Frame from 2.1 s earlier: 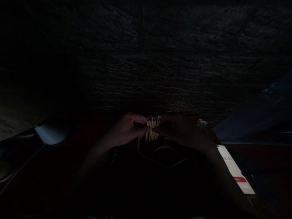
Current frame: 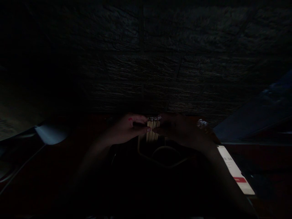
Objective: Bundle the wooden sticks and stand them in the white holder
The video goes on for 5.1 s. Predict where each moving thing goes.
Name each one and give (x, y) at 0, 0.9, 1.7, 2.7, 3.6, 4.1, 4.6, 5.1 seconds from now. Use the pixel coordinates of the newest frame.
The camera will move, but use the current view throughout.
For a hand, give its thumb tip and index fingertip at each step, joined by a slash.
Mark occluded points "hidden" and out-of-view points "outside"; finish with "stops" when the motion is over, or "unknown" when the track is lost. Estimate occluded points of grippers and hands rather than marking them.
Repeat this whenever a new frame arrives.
left hand: (151, 129)/(153, 126) (153, 131)/(157, 122) (155, 129)/(160, 125) (153, 129)/(159, 124) (154, 130)/(159, 124) (153, 129)/(158, 124) (153, 130)/(157, 125) (153, 128)/(158, 120)
right hand: (156, 129)/(153, 126) (161, 130)/(156, 123) (160, 128)/(154, 123) (160, 129)/(157, 127) (161, 127)/(153, 125) (161, 129)/(155, 129) (159, 131)/(153, 127) (161, 127)/(156, 123)

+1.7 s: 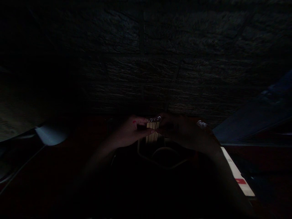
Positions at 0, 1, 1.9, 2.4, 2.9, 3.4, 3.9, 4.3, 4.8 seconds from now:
right hand: (159, 129)/(154, 124) (160, 130)/(156, 128) (161, 128)/(153, 126) (160, 130)/(155, 131) (159, 132)/(153, 129) (161, 128)/(156, 124) (158, 128)/(155, 125) (158, 128)/(155, 126) (158, 128)/(156, 128)

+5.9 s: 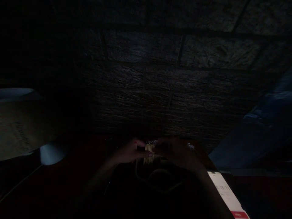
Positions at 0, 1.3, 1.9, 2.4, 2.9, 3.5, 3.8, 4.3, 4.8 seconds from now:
left hand: (153, 154)/(151, 154) (151, 155)/(147, 156) (151, 157)/(152, 155) (150, 150)/(152, 144) (150, 149)/(152, 146) (149, 149)/(152, 145) stops
right hand: (156, 149)/(154, 150) (153, 151)/(148, 149) (155, 150)/(150, 146) (153, 149)/(149, 140) (153, 149)/(148, 145) (153, 149)/(150, 147) (153, 150)/(150, 148) (152, 151)/(150, 148) (151, 152)/(149, 147)

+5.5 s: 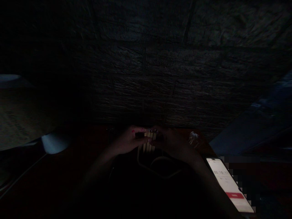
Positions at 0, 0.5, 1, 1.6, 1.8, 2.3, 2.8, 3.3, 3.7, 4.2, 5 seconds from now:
left hand: (151, 139)/(155, 133) (149, 143)/(152, 134) (145, 140)/(147, 140) (143, 138)/(144, 135) (142, 136)/(143, 133) (149, 134)/(148, 125) (153, 142)/(158, 138) (151, 140)/(157, 136) (154, 142)/(157, 139) (152, 140)/(155, 138) (149, 141)/(152, 134)
right hand: (151, 141)/(149, 135) (152, 143)/(148, 134) (149, 139)/(147, 125) (150, 137)/(147, 127) (152, 142)/(148, 124) (157, 137)/(154, 123) (160, 138)/(157, 136) (156, 142)/(154, 143) (160, 142)/(158, 132) (161, 140)/(158, 127) (158, 138)/(155, 137)

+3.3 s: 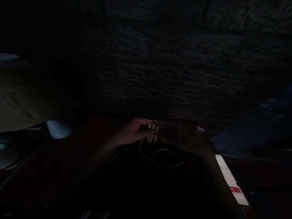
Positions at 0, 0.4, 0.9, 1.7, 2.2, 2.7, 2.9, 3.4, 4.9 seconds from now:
left hand: (155, 131)/(160, 128) (157, 134)/(160, 131) (156, 132)/(158, 130) (153, 132)/(155, 125) (152, 130)/(155, 128) (154, 129)/(157, 126) (155, 130)/(157, 126) (156, 130)/(156, 127) (155, 130)/(154, 125)
right hand: (160, 134)/(157, 135) (164, 133)/(162, 124) (165, 132)/(163, 119) (161, 130)/(158, 129) (160, 132)/(157, 129) (159, 133)/(155, 129) (158, 132)/(155, 129) (156, 134)/(152, 129) (158, 132)/(155, 126)

